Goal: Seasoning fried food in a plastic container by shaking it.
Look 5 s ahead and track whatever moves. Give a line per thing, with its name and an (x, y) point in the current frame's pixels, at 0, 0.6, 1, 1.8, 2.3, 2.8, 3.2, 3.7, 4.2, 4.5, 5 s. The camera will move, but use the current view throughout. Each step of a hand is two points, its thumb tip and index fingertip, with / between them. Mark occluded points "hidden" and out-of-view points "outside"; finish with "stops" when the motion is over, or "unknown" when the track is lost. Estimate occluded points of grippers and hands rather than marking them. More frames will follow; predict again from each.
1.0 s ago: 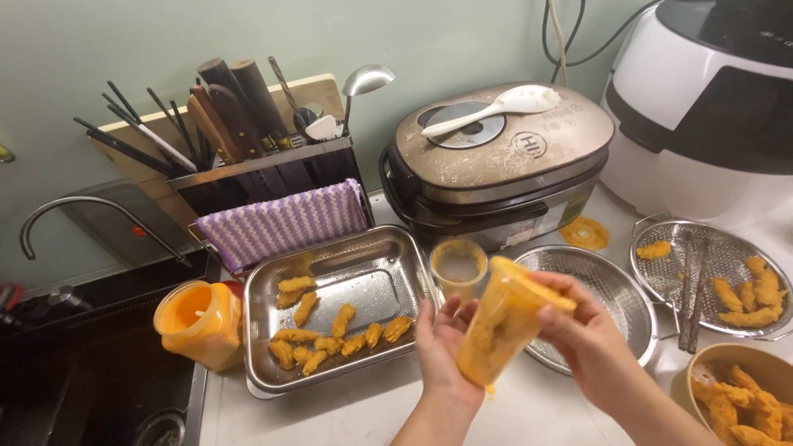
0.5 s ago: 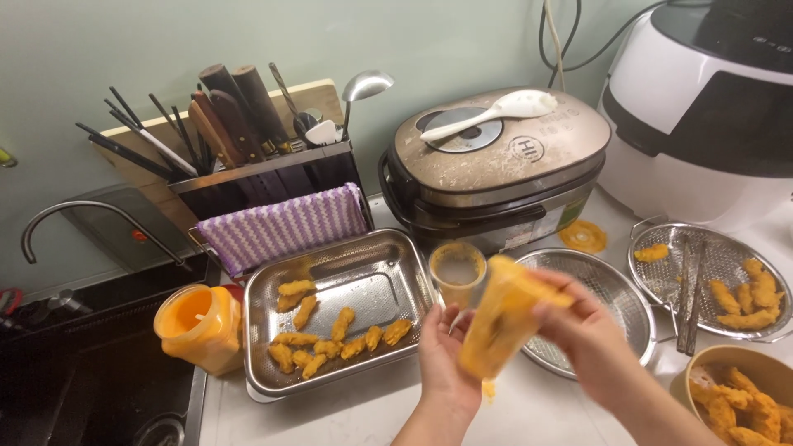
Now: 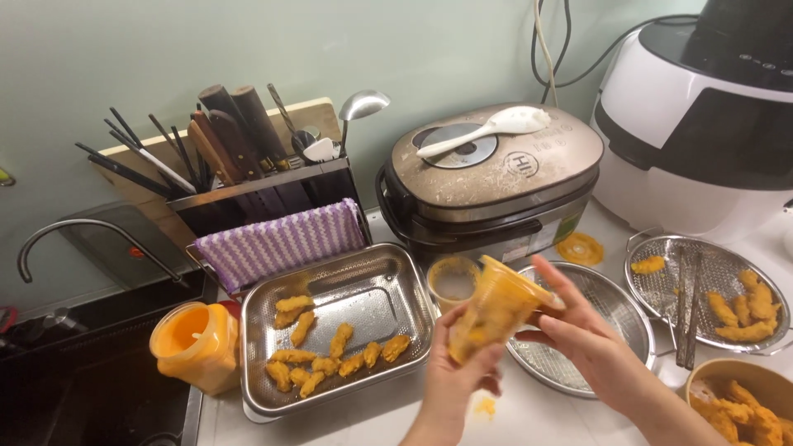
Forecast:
clear lidded plastic cup of fried food with orange seasoning: (496, 311) (532, 312) (504, 350) (536, 308) (537, 296) (509, 329) (528, 314) (508, 336) (503, 350) stops
left hand: (500, 348)/(478, 305) (404, 324)/(455, 309) (408, 324)/(460, 313) (426, 323)/(458, 318) (479, 342)/(462, 311) (450, 319)/(513, 358) (407, 328)/(457, 314) (411, 326)/(458, 313) (410, 331)/(455, 318) (417, 330)/(457, 323) (424, 331)/(460, 327)
right hand: (542, 321)/(534, 260) (585, 308)/(568, 284) (552, 325)/(531, 289) (562, 309)/(548, 283) (563, 296)/(550, 281) (556, 331)/(550, 284) (556, 324)/(540, 296) (549, 331)/(534, 296) stops

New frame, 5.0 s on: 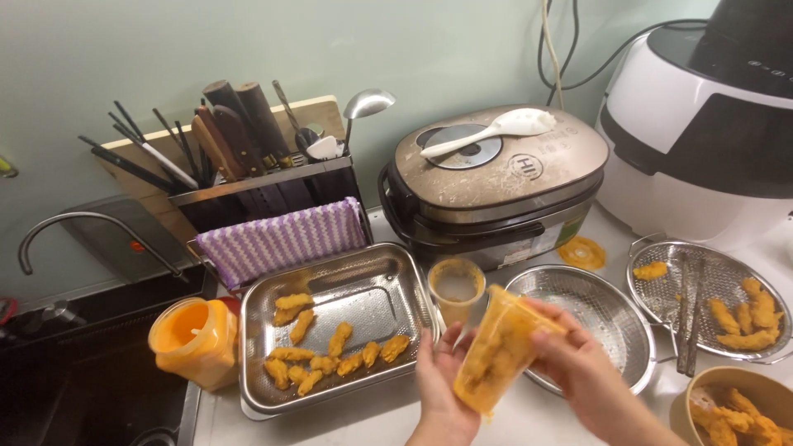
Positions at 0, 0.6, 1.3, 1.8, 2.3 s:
clear lidded plastic cup of fried food with orange seasoning: (501, 349) (530, 313) (552, 299) (536, 317) (536, 307)
left hand: (423, 332)/(459, 328) (513, 365)/(471, 311) (425, 314)/(495, 329) (413, 328)/(461, 319) (459, 333)/(471, 321)
right hand: (546, 329)/(531, 301) (562, 305)/(546, 289) (582, 311)/(575, 286) (565, 319)/(547, 296) (558, 311)/(555, 289)

